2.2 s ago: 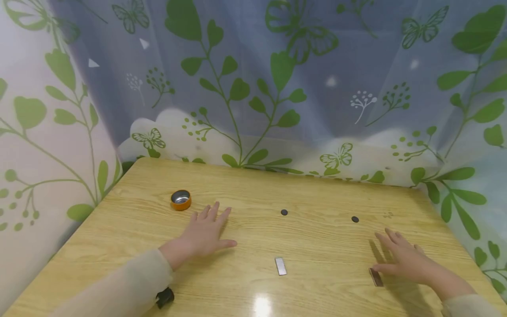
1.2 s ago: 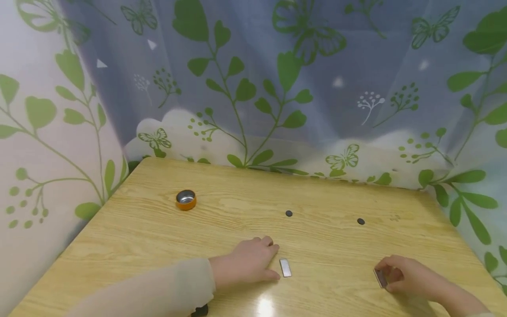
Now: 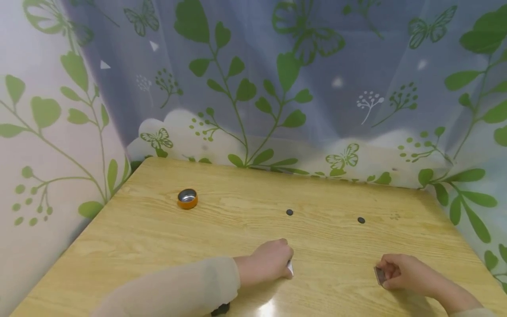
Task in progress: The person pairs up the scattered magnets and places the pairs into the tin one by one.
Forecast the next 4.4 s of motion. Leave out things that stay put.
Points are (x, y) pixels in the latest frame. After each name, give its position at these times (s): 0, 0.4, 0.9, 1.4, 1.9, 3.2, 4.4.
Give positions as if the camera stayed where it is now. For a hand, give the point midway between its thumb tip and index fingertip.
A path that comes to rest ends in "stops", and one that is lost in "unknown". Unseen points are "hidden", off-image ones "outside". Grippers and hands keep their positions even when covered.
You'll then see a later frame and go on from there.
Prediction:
rectangular silver magnet: (290, 268) (295, 267) (302, 266) (306, 266) (309, 267) (325, 267) hidden
rectangular silver magnet: (380, 276) (376, 275) (376, 274) (371, 273) (366, 271) (346, 266) (339, 265)
left hand: (286, 266) (291, 266) (298, 266) (301, 266) (304, 266) (318, 265) (326, 264)
right hand: (374, 273) (370, 271) (369, 272) (363, 270) (358, 269) (340, 264) (332, 263)

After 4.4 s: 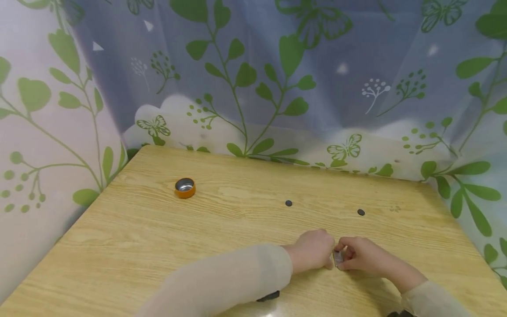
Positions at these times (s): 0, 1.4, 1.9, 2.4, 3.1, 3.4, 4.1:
rectangular silver magnet: hidden (329, 257) (328, 258) (327, 258) (329, 258) (329, 258) (342, 264)
left hand: (324, 257) (314, 247) (270, 229) (233, 216) (179, 198) (180, 186) (195, 189)

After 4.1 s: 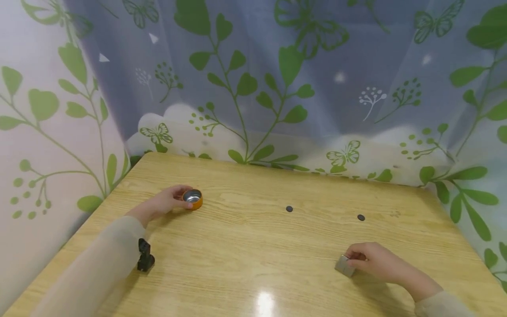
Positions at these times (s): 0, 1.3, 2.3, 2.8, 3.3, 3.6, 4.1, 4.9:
rectangular silver magnet: (342, 269) (296, 236) (265, 224) (249, 217) (243, 210) (238, 210) (227, 207) (206, 197)
rectangular silver magnet: (346, 262) (295, 229) (264, 217) (248, 210) (243, 203) (238, 202) (226, 200) (206, 191)
right hand: (340, 258) (298, 227) (269, 216) (254, 210) (248, 204) (243, 203) (232, 200) (212, 191)

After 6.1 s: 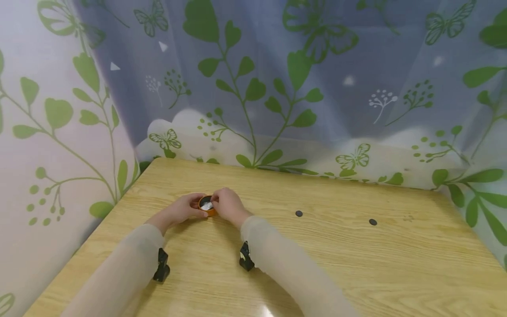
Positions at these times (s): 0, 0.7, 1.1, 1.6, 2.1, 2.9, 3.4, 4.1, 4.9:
round black magnet: (299, 213) (299, 213) (299, 213) (299, 213) (299, 213) (299, 213) (303, 215) (313, 218) (331, 222)
round black magnet: (373, 222) (373, 222) (373, 222) (373, 222) (373, 222) (373, 222) (372, 223) (356, 224) (336, 222)
left hand: (211, 201) (211, 202) (210, 199) (214, 193) (234, 193) (287, 212) (301, 213) (308, 216) (324, 219)
right hand: (215, 200) (261, 211) (284, 224) (320, 229) (351, 229) (374, 224) (369, 221) (354, 223) (336, 222)

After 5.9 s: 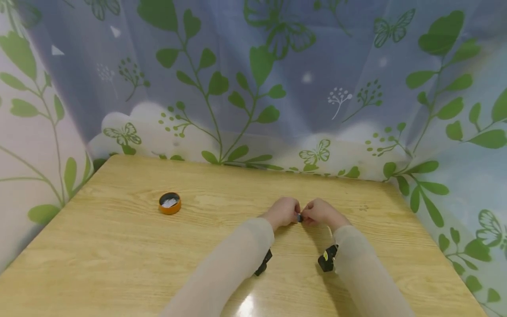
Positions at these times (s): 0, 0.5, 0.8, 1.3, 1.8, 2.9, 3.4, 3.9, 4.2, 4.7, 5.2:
round black magnet: (299, 217) (299, 218) (297, 217) (298, 215) hidden (318, 217) (309, 212) (290, 207) (275, 205) (253, 203) (233, 199)
round black magnet: (301, 217) (301, 218) (298, 215) (299, 214) hidden (318, 215) (309, 211) (291, 206) (275, 204) (254, 202) (234, 198)
left hand: (295, 214) (284, 218) (255, 219) (220, 219) (192, 228) (179, 198) (178, 199) stops
right hand: (300, 213) (301, 214) (296, 214) (296, 214) (296, 214) (314, 215) (304, 211) (287, 205) (274, 203) (252, 201) (232, 198)

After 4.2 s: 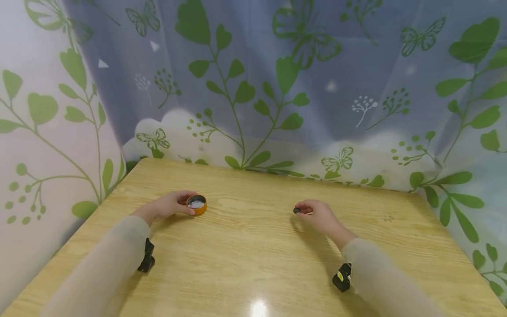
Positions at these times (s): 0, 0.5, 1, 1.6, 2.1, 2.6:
round black magnet: (296, 210) (275, 207) (255, 203) (227, 201) (209, 202) (201, 203)
round black magnet: (297, 210) (276, 206) (256, 202) (227, 200) (210, 201) (201, 202)
right hand: (295, 208) (274, 205) (254, 202) (228, 199) (212, 200) (204, 199)

